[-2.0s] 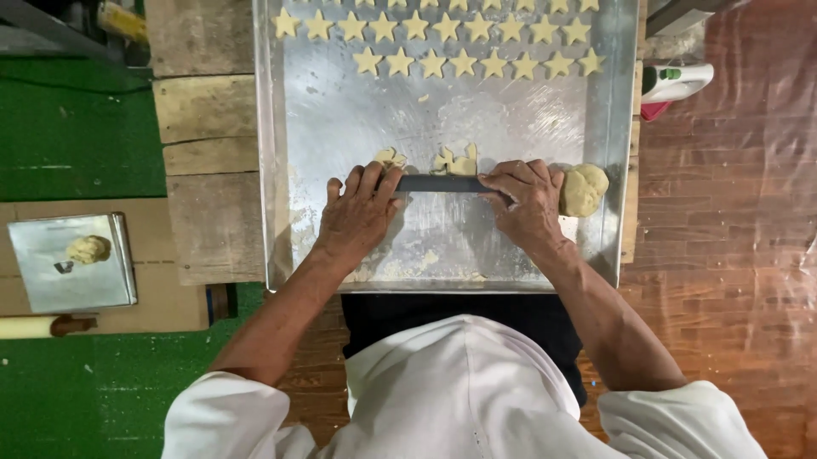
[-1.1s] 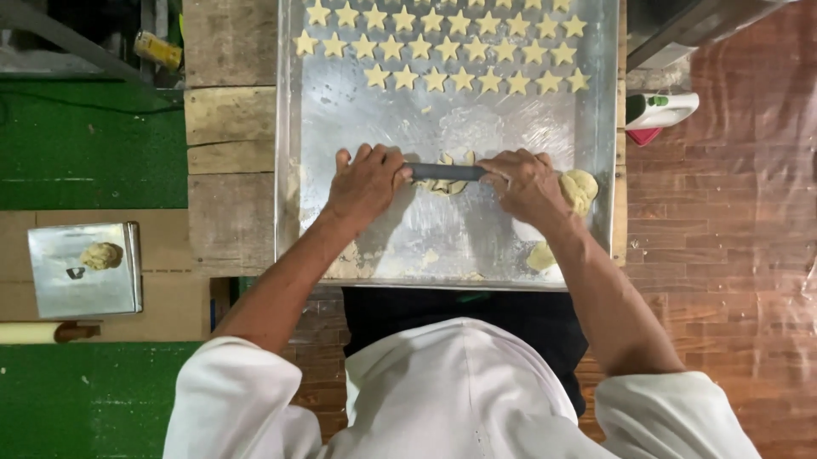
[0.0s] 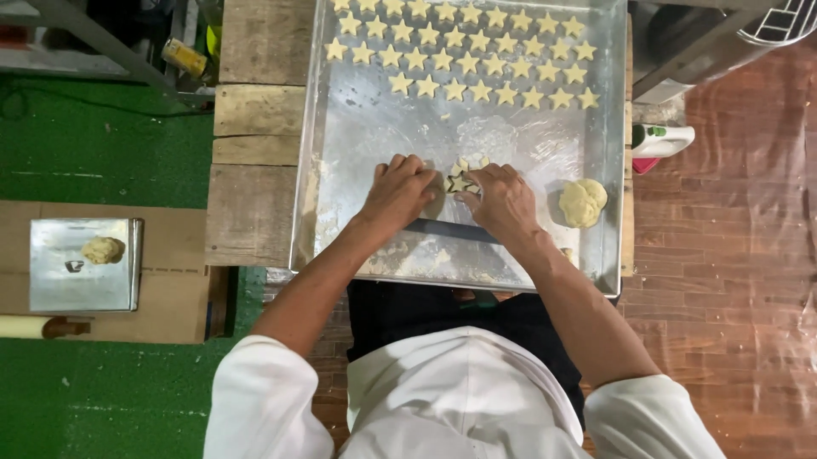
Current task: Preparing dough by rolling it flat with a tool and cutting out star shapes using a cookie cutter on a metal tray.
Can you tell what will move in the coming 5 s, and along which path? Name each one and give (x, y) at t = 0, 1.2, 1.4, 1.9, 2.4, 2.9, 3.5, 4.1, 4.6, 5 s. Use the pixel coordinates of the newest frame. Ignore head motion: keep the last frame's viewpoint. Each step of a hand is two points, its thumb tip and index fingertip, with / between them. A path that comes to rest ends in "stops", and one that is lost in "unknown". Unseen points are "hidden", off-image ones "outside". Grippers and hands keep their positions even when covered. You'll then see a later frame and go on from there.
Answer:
metal star cookie cutter: (457, 184) (460, 177) (461, 175) (491, 194) (483, 207) stops
dough scraps: (467, 170) (467, 170) (467, 170) (467, 170) (468, 183) (467, 184) (479, 180) (470, 218) (442, 207) (440, 206)
left hand: (431, 196)/(433, 183) (441, 204)/(441, 196) (440, 203)/(439, 196) (444, 206)/(443, 196) (442, 206)/(440, 200) (442, 202)/(441, 196) (442, 202)/(440, 195) (439, 202)/(438, 197) (424, 184)/(426, 178) (439, 187)/(445, 182)
right hand: (464, 195)/(467, 178) (463, 193)/(467, 181) (463, 188)/(468, 181) (501, 218)/(509, 206) (462, 168)/(457, 166) (464, 172)/(461, 170) (491, 168)/(492, 163) (479, 197)/(470, 188) (461, 198)/(468, 181) (460, 199)/(467, 183)

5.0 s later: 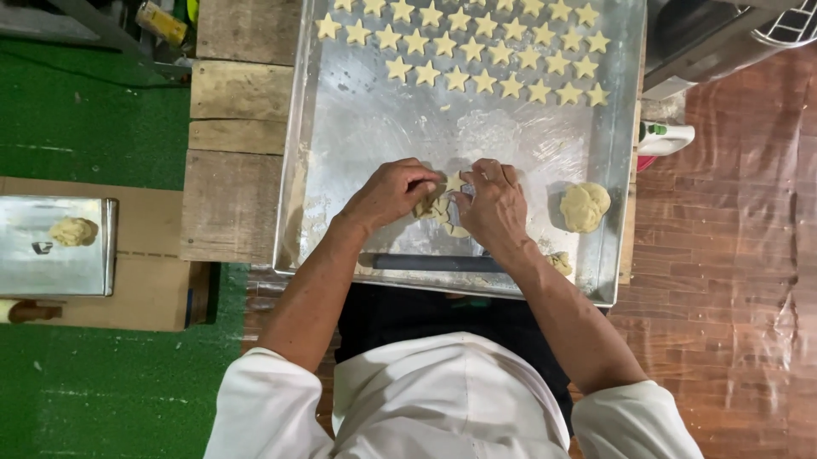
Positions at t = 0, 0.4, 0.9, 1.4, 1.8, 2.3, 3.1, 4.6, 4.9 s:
star-shaped dough piece: (453, 182) (453, 182) (454, 181) (454, 183) (453, 187) (454, 184) (464, 175) (354, 74) (355, 74)
dough scraps: (438, 210) (458, 219) stops
left hand: (436, 187)/(442, 181) (440, 190)/(447, 183) (439, 189)/(447, 177) (439, 180)/(445, 179) (448, 188)/(446, 185) (453, 192)/(456, 175) (455, 175)/(462, 169) (362, 77)/(361, 70) (363, 74)/(364, 72)
right hand: (457, 198)/(465, 180) (456, 196)/(465, 181) (459, 190)/(462, 178) (467, 175)/(460, 176) (466, 180)/(458, 180) (460, 180)/(464, 156) (475, 172)/(467, 162) (550, 255)/(547, 243) (550, 258)/(543, 245)

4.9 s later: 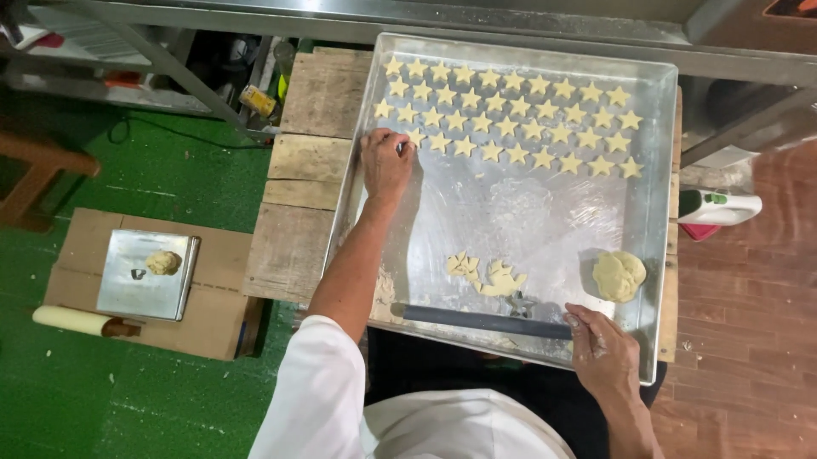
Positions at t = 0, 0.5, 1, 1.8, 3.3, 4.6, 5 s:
dough scraps: (490, 275) (490, 275) (490, 275) (490, 275) (503, 242) (510, 221) (506, 224)
left hand: (408, 145)/(409, 143) (410, 145)/(411, 147) (415, 147)/(406, 132) (426, 164)/(412, 132) (504, 236)/(509, 222) (511, 233)/(511, 212) (507, 223)/(504, 235)
right hand: (578, 323)/(570, 308) (573, 318)/(568, 307) (572, 318)/(567, 306) (568, 313)/(564, 307) (499, 269)/(511, 232) (511, 228)/(512, 217) (497, 233)/(499, 210)

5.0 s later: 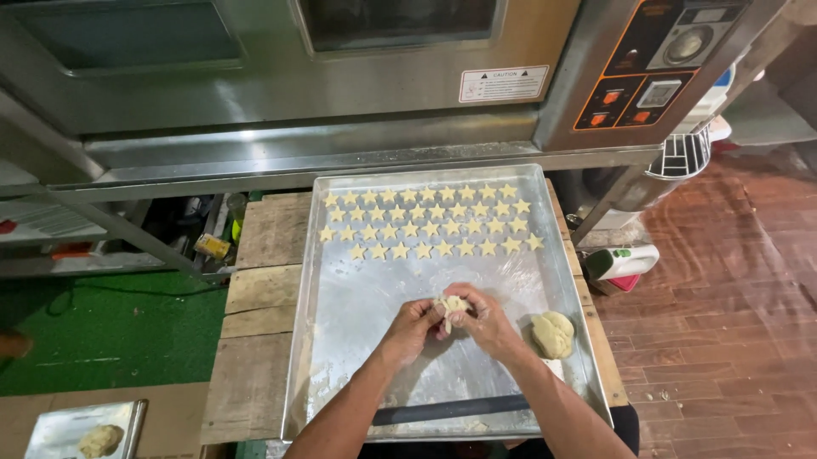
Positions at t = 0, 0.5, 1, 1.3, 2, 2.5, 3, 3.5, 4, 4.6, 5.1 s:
dough scraps: (451, 307) (459, 297) (456, 304) (449, 304) (453, 309) (450, 295) (386, 266) (445, 297) (450, 300) (454, 297) (446, 300)
left hand: (450, 306)/(450, 317) (459, 306)/(462, 311) (456, 317)/(445, 289) (458, 304)/(449, 298) (448, 296)/(448, 312) (447, 295)/(449, 299) (380, 269)/(386, 270) (446, 297)/(444, 288) (457, 304)/(460, 298) (450, 295)/(450, 306) (453, 302)/(447, 280)
right hand: (442, 315)/(440, 297) (454, 292)/(459, 286) (460, 309)/(450, 290) (456, 297)/(449, 295) (446, 314)/(445, 297) (469, 291)/(449, 298) (428, 276)/(423, 272) (459, 304)/(458, 293) (450, 317)/(455, 294) (463, 296)/(462, 294) (458, 304)/(455, 299)

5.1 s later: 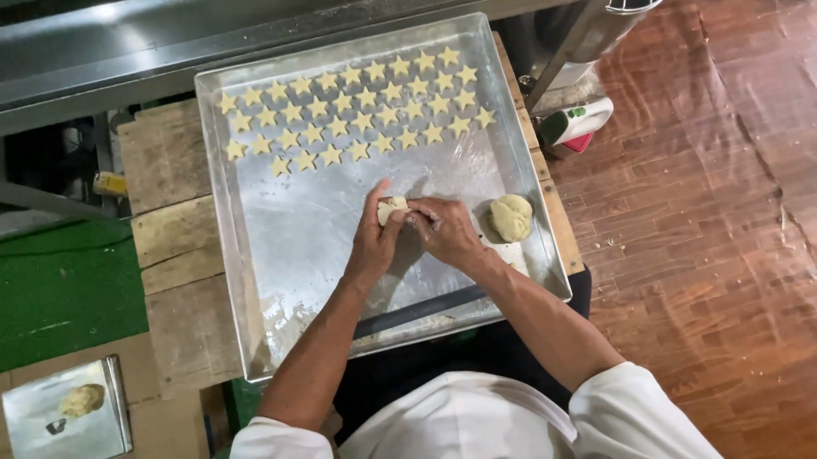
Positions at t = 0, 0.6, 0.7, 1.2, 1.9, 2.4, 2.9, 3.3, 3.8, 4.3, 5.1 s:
dough scraps: (392, 209) (380, 207) (386, 211) (384, 213) (437, 234) (407, 213) (388, 200) (386, 202) (392, 208) (393, 205) (395, 198)
left hand: (400, 211)/(390, 185) (379, 200)/(385, 198) (387, 204)/(391, 202) (385, 206)/(390, 199) (455, 259)/(439, 207) (403, 221)/(404, 194) (379, 200)/(381, 186) (382, 202)/(380, 184) (395, 212)/(390, 191) (375, 196)/(384, 185) (374, 191)/(385, 192)
right hand: (407, 211)/(402, 206) (507, 244)/(522, 218) (509, 239)/(524, 219) (511, 294)/(507, 273) (460, 240)/(441, 224) (413, 225)/(412, 195) (435, 238)/(440, 227) (424, 223)/(420, 218) (404, 217)/(400, 196) (395, 220)/(397, 186) (384, 225)/(415, 159)

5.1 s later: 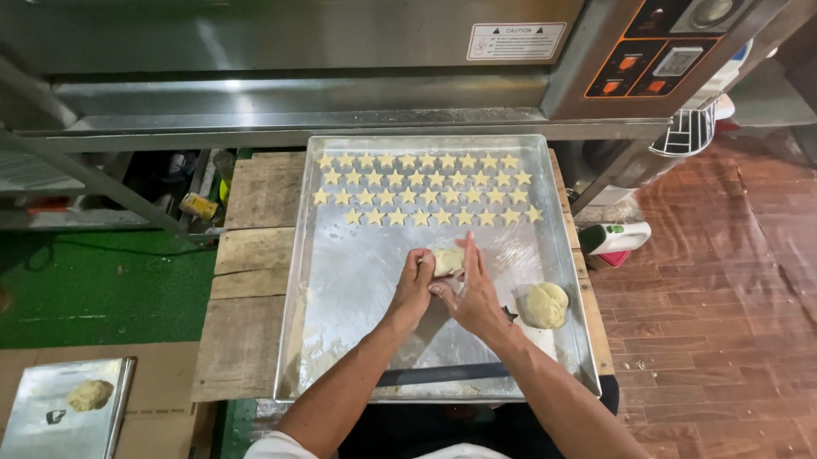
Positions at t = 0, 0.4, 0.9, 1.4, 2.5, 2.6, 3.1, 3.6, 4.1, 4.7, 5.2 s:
dough scraps: (447, 263) (455, 276) (461, 280) (461, 285) (463, 280) (457, 282) (455, 292) (439, 273) stops
left hand: (432, 252)/(437, 257) (448, 278)/(451, 266) (448, 277)/(463, 271) (449, 282)/(459, 285) (451, 288)/(451, 268) (454, 289)/(452, 267) (453, 287)/(457, 283) (446, 294)/(433, 256) (428, 263)/(435, 271) (443, 271)/(438, 262) (437, 266)/(442, 263)
right hand: (433, 283)/(471, 234) (457, 289)/(471, 254) (447, 296)/(471, 259) (459, 287)/(468, 269) (478, 275)/(468, 267) (456, 292)/(459, 267) (461, 282)/(456, 277) (445, 287)/(444, 257) (453, 265)/(449, 272) (446, 278)/(454, 256) (459, 268)/(455, 253)

